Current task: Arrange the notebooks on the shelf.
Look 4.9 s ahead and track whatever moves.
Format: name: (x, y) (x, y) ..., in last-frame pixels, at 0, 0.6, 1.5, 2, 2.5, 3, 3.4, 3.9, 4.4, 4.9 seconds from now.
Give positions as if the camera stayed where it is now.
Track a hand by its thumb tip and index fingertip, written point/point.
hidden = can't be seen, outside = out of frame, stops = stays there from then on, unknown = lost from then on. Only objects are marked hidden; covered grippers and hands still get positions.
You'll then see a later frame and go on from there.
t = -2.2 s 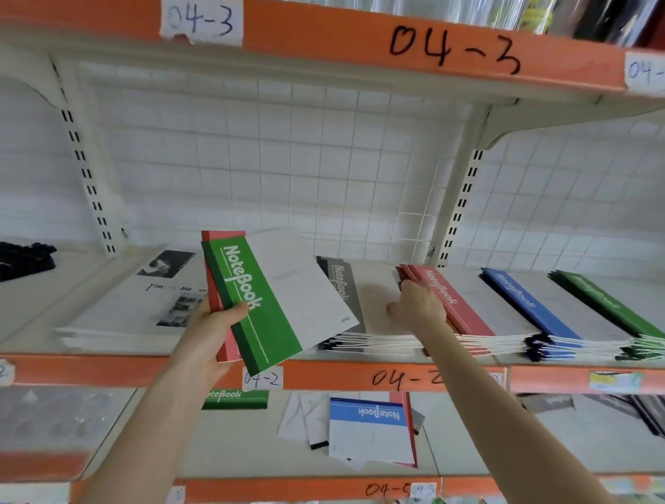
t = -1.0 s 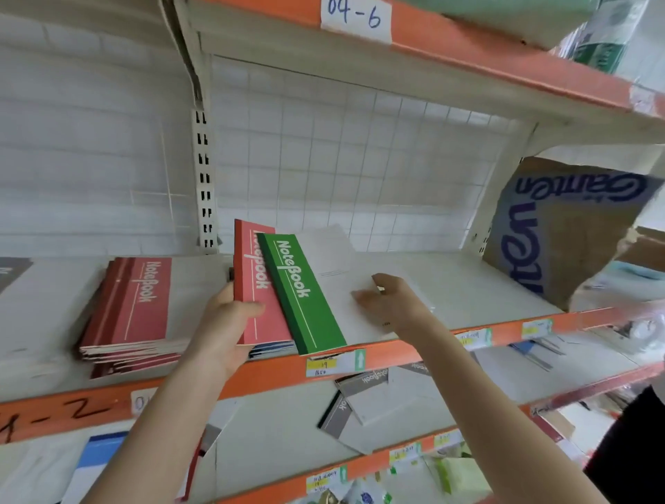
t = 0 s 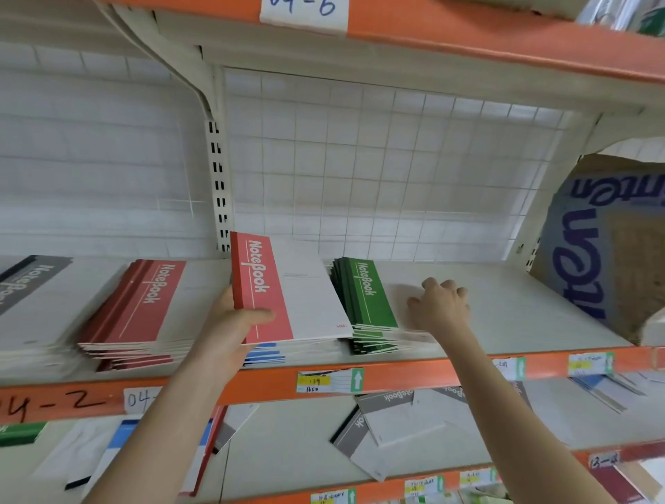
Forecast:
green and white notebook: (393, 293) (396, 294) (396, 294) (396, 294) (396, 294) (396, 294) (395, 291) (387, 288) (407, 287) (461, 269)
red and white notebook: (288, 289) (169, 303) (177, 292) stops
stack of green notebooks: (387, 307) (387, 307) (387, 307) (387, 307) (387, 307) (387, 307) (390, 305) (383, 301) (402, 300) (456, 263)
left hand: (278, 313)/(270, 281) (115, 307)/(95, 285) (185, 347)/(180, 327) (257, 320)/(251, 308) (412, 321)/(393, 310) (422, 331)/(389, 315) (421, 328)/(389, 315) (416, 319)/(386, 309) (433, 297)/(391, 279) (438, 278)/(415, 257)
right hand: (416, 297)/(427, 288) (274, 292)/(285, 275) (255, 326)/(269, 326) (336, 283)/(349, 279) (414, 290)/(421, 296) (405, 300)/(415, 302) (399, 297)/(408, 307) (393, 284)/(396, 298) (413, 290)/(409, 294) (486, 288)/(474, 266)

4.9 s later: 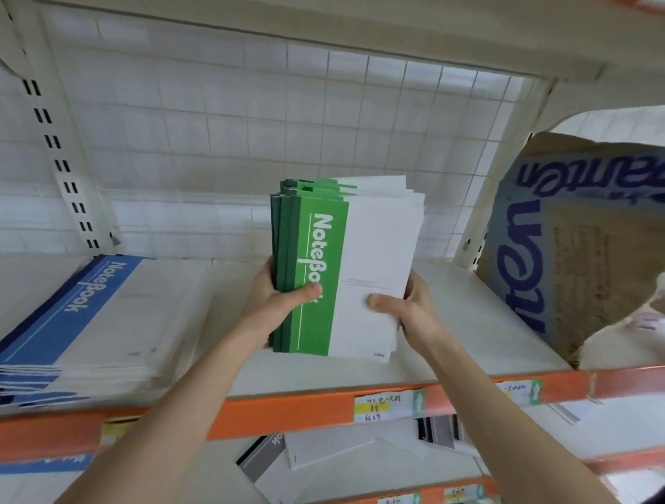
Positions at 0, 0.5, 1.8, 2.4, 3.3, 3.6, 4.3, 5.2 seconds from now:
green and white notebook: (351, 276) (340, 292) (334, 297) stops
stack of green notebooks: (346, 269) (333, 275) (334, 282) stops
left hand: (321, 288)/(302, 259) (307, 283)/(289, 251) (316, 255)/(296, 213) (318, 255)/(295, 221) (310, 267)/(296, 236) (319, 241)/(297, 195) (316, 249)/(329, 203) (322, 297)/(289, 265)
right hand: (368, 305)/(372, 273) (357, 304)/(359, 270) (362, 241)/(365, 210) (358, 269)/(358, 244) (351, 273)/(355, 255) (351, 269)/(356, 256) (353, 270)/(356, 253) (346, 286)/(352, 266)

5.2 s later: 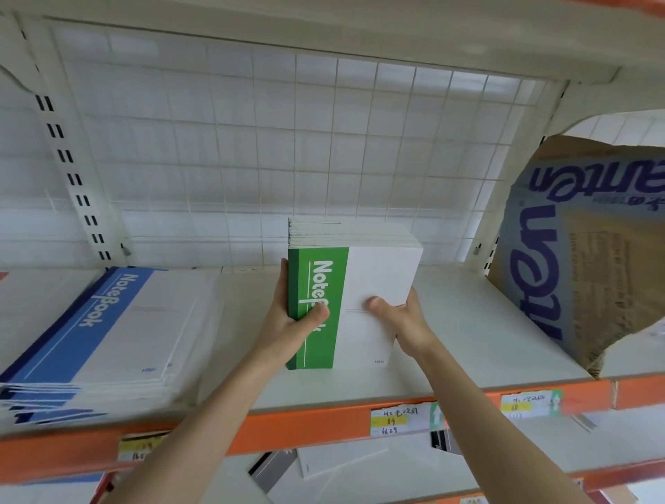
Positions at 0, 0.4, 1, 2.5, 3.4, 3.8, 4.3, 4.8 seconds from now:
green and white notebook: (350, 308) (343, 284) (332, 298) (335, 309) (340, 308) stops
stack of green notebooks: (350, 296) (343, 282) (333, 319) (335, 331) stops
left hand: (336, 309)/(300, 274) (333, 279)/(312, 262) (301, 289)/(310, 310) (297, 301)/(309, 316) (175, 301)/(171, 281) (92, 366)/(104, 343) (80, 380)/(83, 378) (78, 382)/(82, 378)
right hand: (361, 299)/(364, 276) (349, 294)/(356, 270) (340, 295)/(334, 304) (340, 301)/(359, 315) (238, 288)/(247, 268) (144, 327)/(192, 332) (125, 327)/(153, 352) (139, 326)/(147, 341)

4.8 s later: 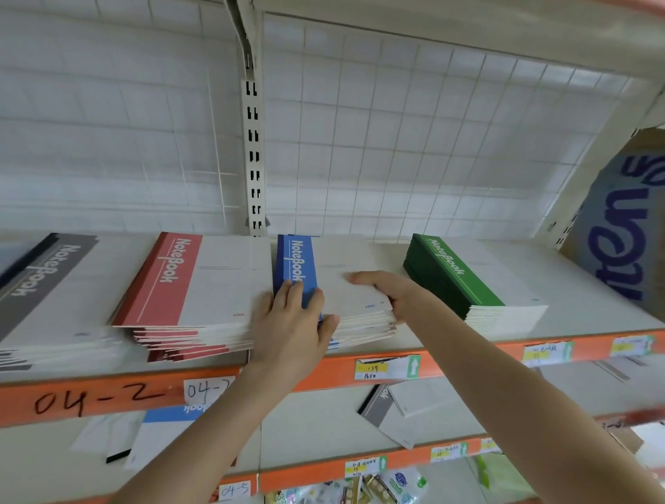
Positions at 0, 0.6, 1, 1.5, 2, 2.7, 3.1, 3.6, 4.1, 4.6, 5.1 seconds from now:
stack of blue notebooks: (331, 291) (373, 245) (382, 254) (387, 264) (382, 268) (384, 265) (381, 267) (381, 262) stops
left hand: (325, 320)/(304, 321) (350, 246)/(347, 247) (364, 285)/(341, 256) (377, 241)/(349, 230) (339, 202)/(335, 175) (427, 212)/(421, 191) (378, 236)/(362, 179) (355, 239)/(346, 228) (353, 247)/(345, 238) (357, 267)/(338, 253) (356, 261)/(345, 256)
right hand: (343, 281)/(345, 294) (391, 260)/(398, 249) (395, 280)/(401, 245) (401, 269)/(388, 243) (397, 259)/(391, 231) (390, 260)/(388, 232) (388, 263)/(388, 233) (391, 255)/(385, 235) (391, 258)/(386, 246) (378, 283)/(381, 264) (381, 280)/(383, 258)

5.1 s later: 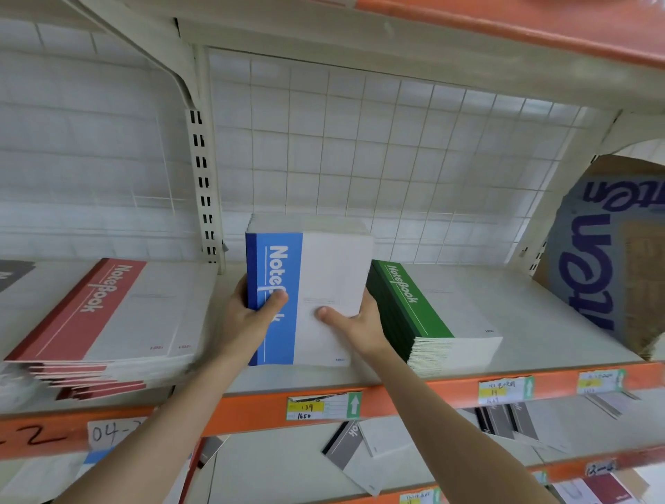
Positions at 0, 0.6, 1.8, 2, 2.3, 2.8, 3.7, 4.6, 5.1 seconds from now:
green and white notebook: (435, 298) (435, 298) (435, 298) (435, 298) (438, 299) (438, 300) (432, 300) (440, 300) (482, 299)
stack of green notebooks: (431, 316) (431, 316) (431, 316) (431, 316) (446, 318) (447, 319) (438, 319) (445, 318) (485, 316)
stack of blue notebooks: (306, 292) (315, 316) (319, 326) stops
left hand: (287, 289)/(279, 283) (289, 288)/(291, 307) (296, 283)/(276, 282) (400, 282)/(374, 246) (445, 310)/(409, 289) (435, 318)/(406, 293) (433, 316)/(401, 292) (439, 319)/(421, 300) (489, 316)/(456, 296)
right hand: (316, 310)/(328, 286) (322, 290)/(321, 299) (404, 272)/(412, 287) (458, 272)/(466, 270) (445, 309)/(449, 322) (443, 313)/(452, 314) (438, 302)/(439, 316) (447, 305)/(450, 316) (491, 304)/(491, 312)

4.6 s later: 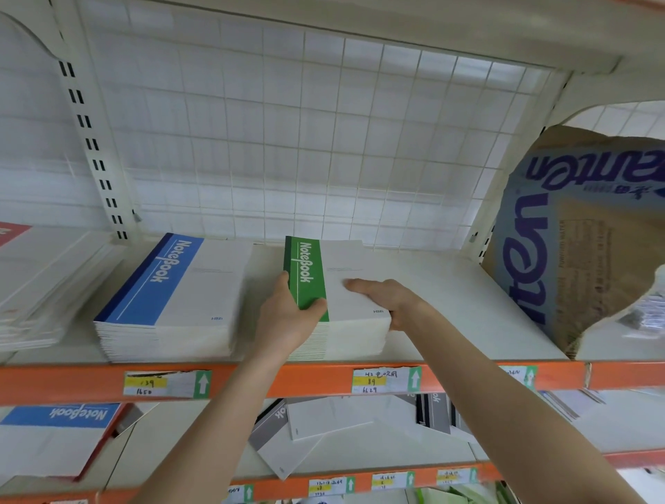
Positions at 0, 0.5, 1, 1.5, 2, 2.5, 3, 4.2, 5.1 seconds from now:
green and white notebook: (335, 280) (386, 282) (393, 280) stops
stack of green notebooks: (334, 299) (384, 300) stops
stack of blue notebooks: (177, 297) (177, 297) (177, 297) (177, 297) (178, 296) (183, 297) (201, 296) (267, 296) (261, 295)
left hand: (320, 299)/(307, 278) (381, 299)/(354, 276) (385, 298)/(359, 275) (373, 290)/(355, 278) (167, 293)/(153, 264) (167, 306)/(157, 289) (187, 308)/(174, 287) (258, 307)/(243, 285) (222, 285)/(214, 275)
right hand: (341, 286)/(350, 299) (392, 287)/(400, 297) (397, 284)/(410, 298) (402, 273)/(419, 267) (219, 281)/(242, 290) (190, 301)/(221, 303) (205, 301)/(240, 301) (271, 303)/(292, 305) (269, 276)/(289, 266)

